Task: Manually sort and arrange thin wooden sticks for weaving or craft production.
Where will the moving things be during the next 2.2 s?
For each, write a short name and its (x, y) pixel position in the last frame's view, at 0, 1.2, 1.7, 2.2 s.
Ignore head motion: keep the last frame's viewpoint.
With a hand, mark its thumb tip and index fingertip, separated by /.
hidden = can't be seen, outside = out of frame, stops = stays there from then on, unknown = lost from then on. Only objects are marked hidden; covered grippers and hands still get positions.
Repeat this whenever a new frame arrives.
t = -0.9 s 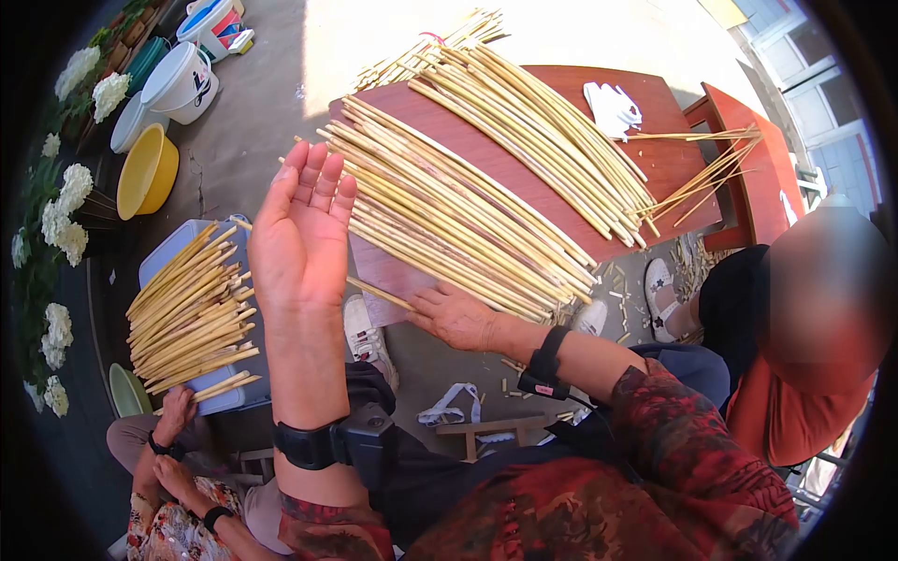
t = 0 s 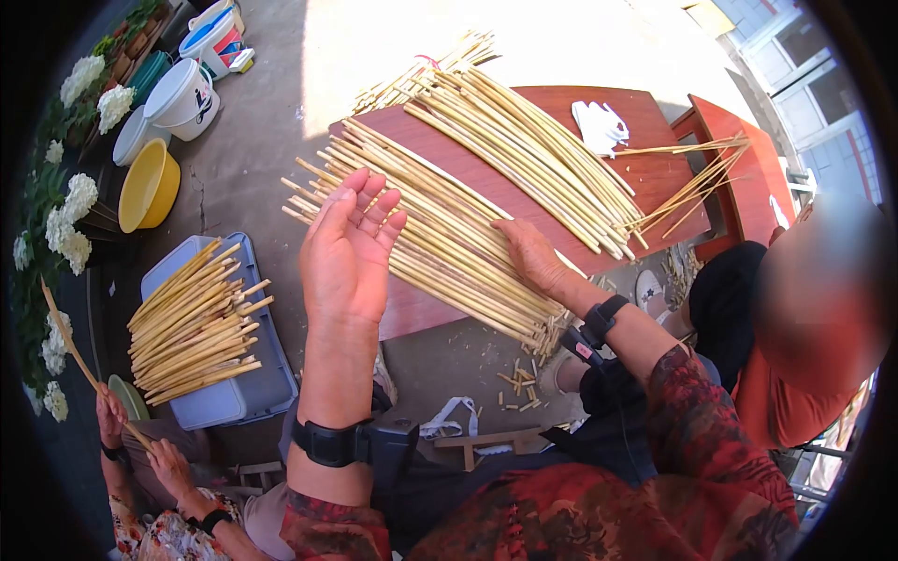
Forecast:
long pale wooden stick: (474, 196) (498, 189) hidden hidden
long pale wooden stick: (507, 170) (515, 183) (486, 193) (472, 252)
left hand: (350, 190)/(364, 174) (387, 191)/(401, 178) (518, 226)/(514, 214) (349, 156)/(380, 148)
right hand: (513, 242)/(498, 224) (565, 234)/(562, 227) (547, 254)/(536, 256) (564, 323)/(543, 344)

